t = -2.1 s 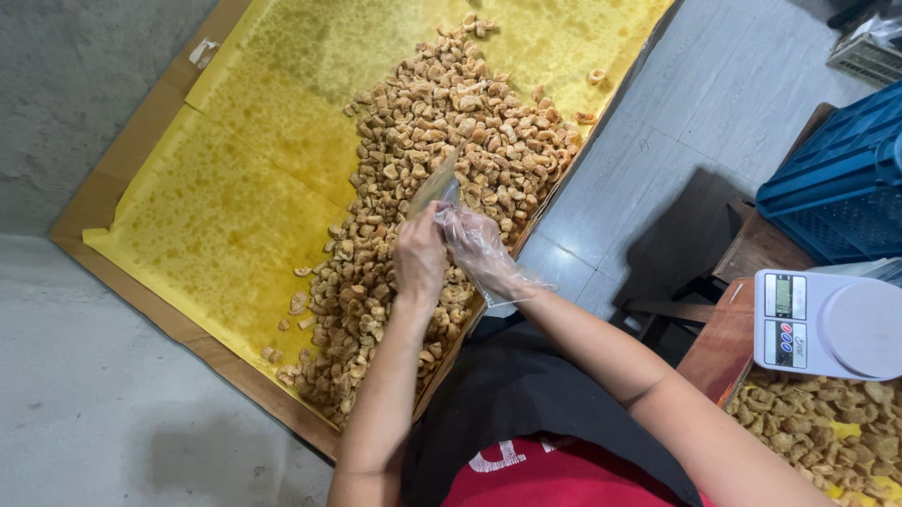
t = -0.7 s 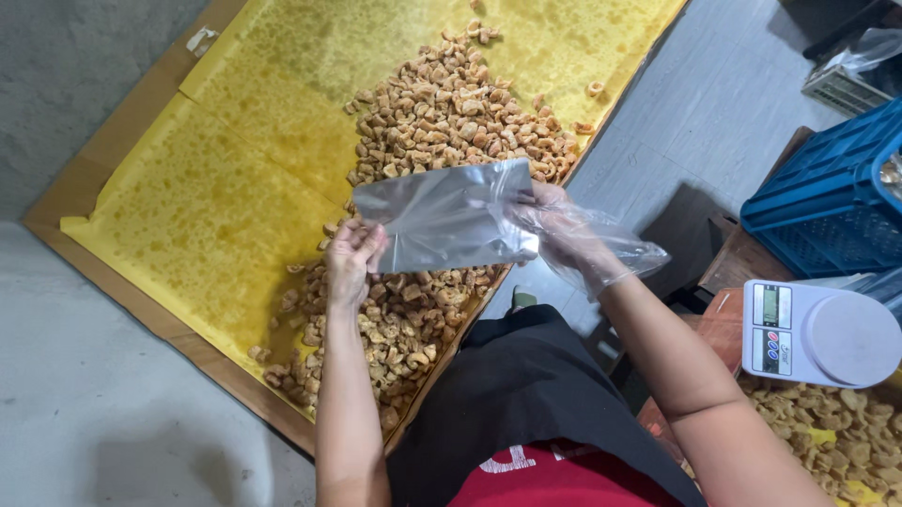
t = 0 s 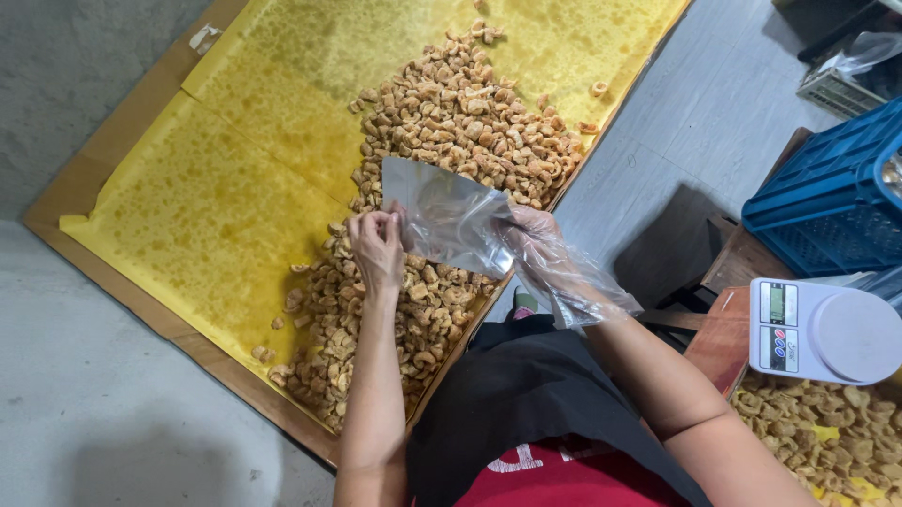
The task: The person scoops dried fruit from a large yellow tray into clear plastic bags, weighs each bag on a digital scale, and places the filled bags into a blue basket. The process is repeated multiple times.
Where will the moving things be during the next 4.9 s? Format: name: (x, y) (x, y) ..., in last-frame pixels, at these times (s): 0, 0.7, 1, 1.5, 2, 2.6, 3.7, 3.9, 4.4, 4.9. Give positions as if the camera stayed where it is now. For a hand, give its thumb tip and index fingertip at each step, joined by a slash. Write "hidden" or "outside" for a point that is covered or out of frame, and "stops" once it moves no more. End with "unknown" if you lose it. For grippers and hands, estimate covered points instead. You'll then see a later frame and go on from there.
clear plastic pouch with silver back: (448, 215) (462, 214) (463, 209) (464, 208) (471, 214) (468, 232) (382, 155) (353, 130) (346, 71) (380, 89)
left hand: (389, 213)/(384, 218) (374, 214)/(393, 204) (366, 216)/(397, 201) (370, 212)/(392, 203) (389, 218)/(388, 204) (390, 220)/(402, 221) (386, 177)/(391, 151) (338, 163)/(324, 118) (327, 101)/(317, 61) (360, 119)/(352, 80)
right hand: (499, 230)/(491, 222) (533, 220)/(523, 215) (535, 218)/(525, 209) (534, 217)/(525, 214) (538, 221)/(525, 215) (539, 233)/(534, 229) (448, 108)/(432, 86) (382, 78)/(379, 61) (403, 133)/(401, 128) (423, 9)/outside

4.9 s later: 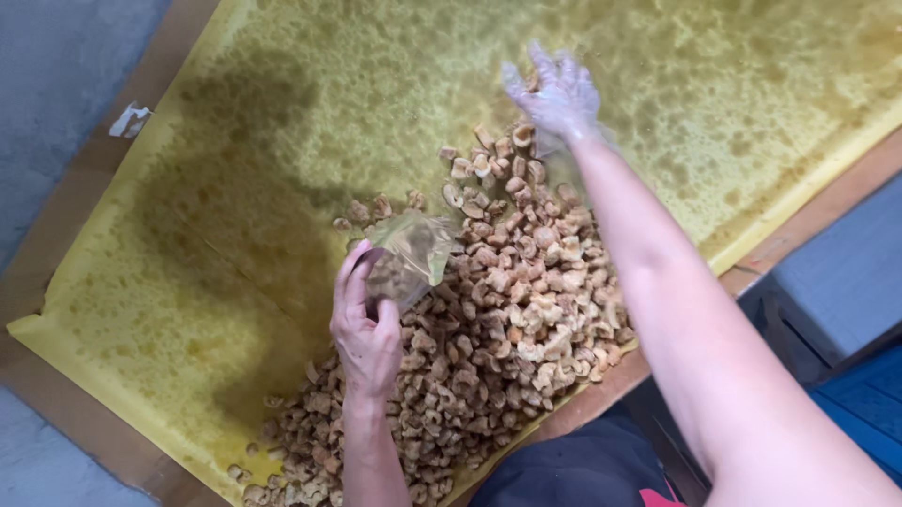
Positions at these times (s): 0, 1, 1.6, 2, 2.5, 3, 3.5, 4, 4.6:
clear plastic pouch with silver back: (409, 256) (482, 198) (489, 224) (546, 236) (576, 255) (563, 261) (494, 274) (495, 283) (576, 296)
handful of dried fruit: hidden (551, 240) (582, 236) (614, 239) (594, 255) hidden hidden hidden hidden
handful of dried fruit: hidden hidden hidden hidden hidden hidden (569, 241) (553, 244) (610, 285)
left hand: (379, 301)/(374, 246) (451, 225)/(471, 164) (491, 247)/(493, 217) (593, 273)/(552, 218) (590, 291)/(557, 228) (551, 276)/(550, 232) (474, 304)/(475, 246) (479, 320)/(473, 251) (590, 308)/(571, 280)
right hand: (489, 84)/(515, 49) (555, 208)/(543, 203) (605, 189)/(569, 186) (684, 216)/(640, 198) (678, 253)/(666, 232) (702, 190)/(681, 184) (566, 215)/(557, 226) (574, 209)/(555, 201) (685, 264)/(650, 232)

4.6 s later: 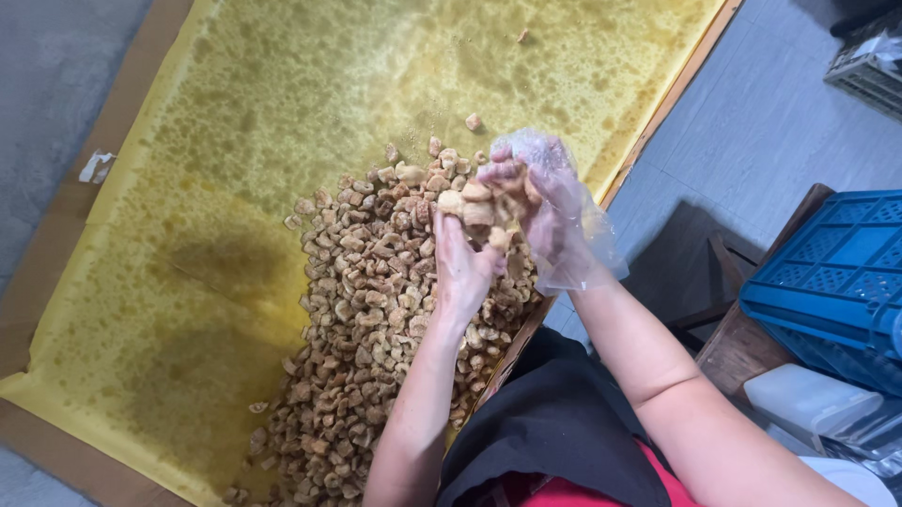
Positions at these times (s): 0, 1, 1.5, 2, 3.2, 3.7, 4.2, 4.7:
clear plastic pouch with silver back: (479, 232) (430, 219) (419, 221) (466, 244) (423, 229) (435, 224) (451, 221) (446, 274)
handful of dried fruit: hidden hidden (472, 206) (527, 196) hidden hidden hidden hidden
left hand: (493, 240)/(472, 219) (412, 242)/(413, 198) (397, 253)/(401, 203) (447, 275)/(447, 221) (404, 250)/(405, 199) (413, 259)/(414, 199) (440, 253)/(442, 199) (429, 292)/(435, 242)
right hand: (528, 165)/(506, 151) (520, 144)/(525, 149) (455, 196)/(458, 195) (546, 166)/(530, 181) (524, 172)/(525, 157) (494, 170)/(501, 165) (493, 216)/(490, 201) (535, 219)/(540, 211)

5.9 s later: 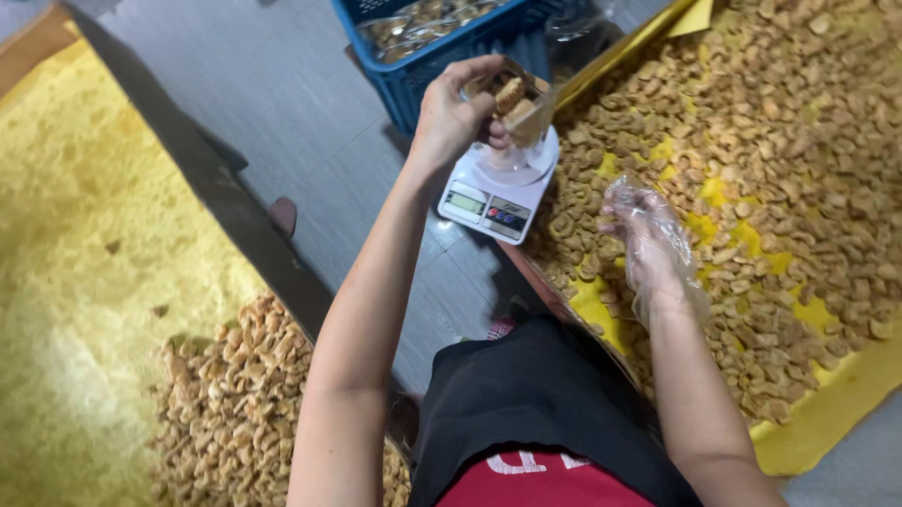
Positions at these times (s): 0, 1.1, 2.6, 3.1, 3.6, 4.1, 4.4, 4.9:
clear plastic pouch with silver back: (514, 120) (543, 111) (587, 109) (601, 114) (577, 124) (584, 116) (571, 120) (590, 146)
left hand: (488, 102)/(496, 64) (529, 120)/(513, 98) (585, 92)/(597, 49) (613, 51)/(578, 48) (582, 67)/(608, 51) (557, 78)/(574, 63) (559, 62)/(559, 61) (567, 98)/(543, 93)
right hand: (617, 203)/(620, 191) (595, 209)/(589, 199) (596, 169)/(568, 151) (589, 182)/(565, 159) (586, 186)/(546, 168) (593, 182)/(562, 162) (577, 188)/(558, 171) (638, 208)/(621, 180)

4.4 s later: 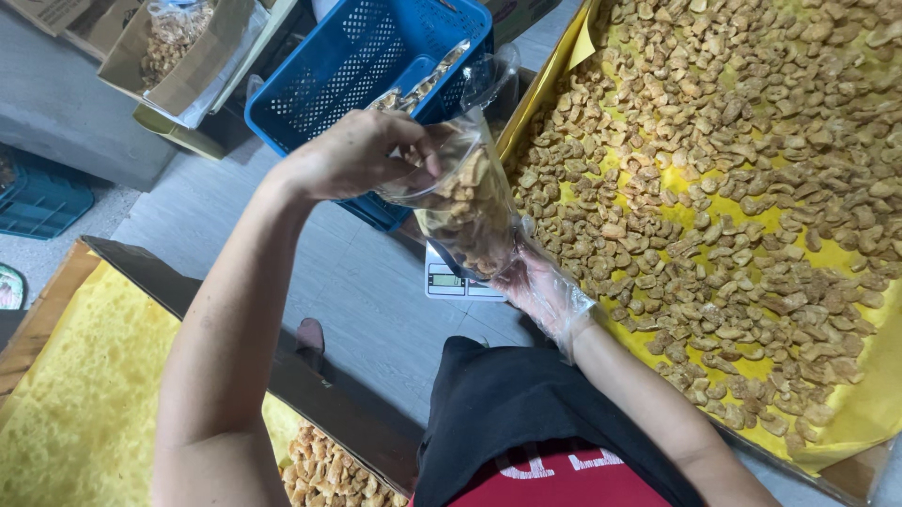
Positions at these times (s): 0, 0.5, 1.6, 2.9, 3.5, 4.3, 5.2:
clear plastic pouch with silver back: (465, 200) (465, 224) (471, 305) (340, 53) (416, 129) (397, 83) (397, 83)
left hand: (428, 169)/(432, 165) (444, 192)/(428, 193) (489, 231)/(485, 217) (340, 78)/(346, 45) (434, 140)/(432, 125) (524, 196)/(529, 185) (436, 208)/(440, 214)
right hand: (516, 240)/(498, 230) (556, 245)/(537, 225) (492, 235)/(480, 232) (479, 80)/(478, 81) (484, 134)/(495, 141) (461, 158)/(471, 132) (488, 180)/(488, 166)

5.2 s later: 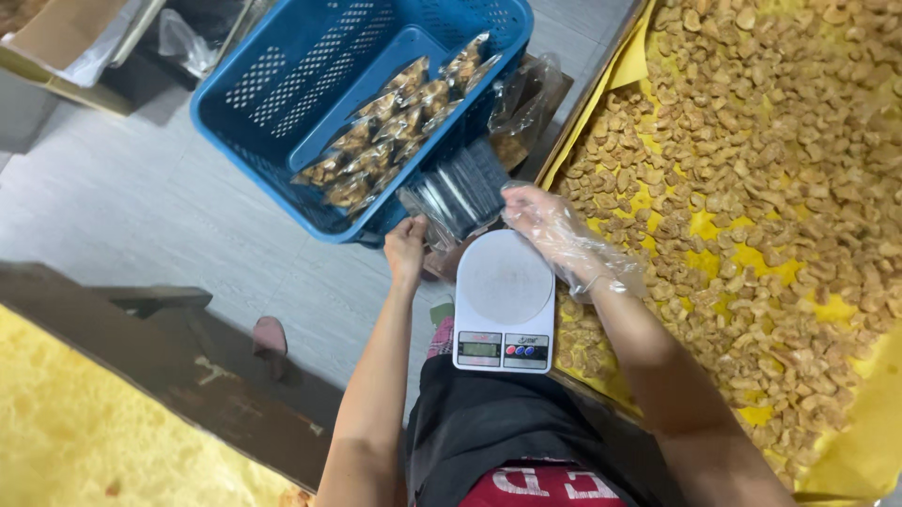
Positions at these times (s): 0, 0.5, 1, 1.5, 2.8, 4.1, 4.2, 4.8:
clear plastic pouch with silver back: (434, 225) (324, 319) outside outside outside stops
left hand: (422, 220)/(425, 226) (346, 354)/(345, 356) outside outside outside outside stops
right hand: (506, 216)/(504, 194) (331, 372)/(340, 355) outside outside outside outside outside outside

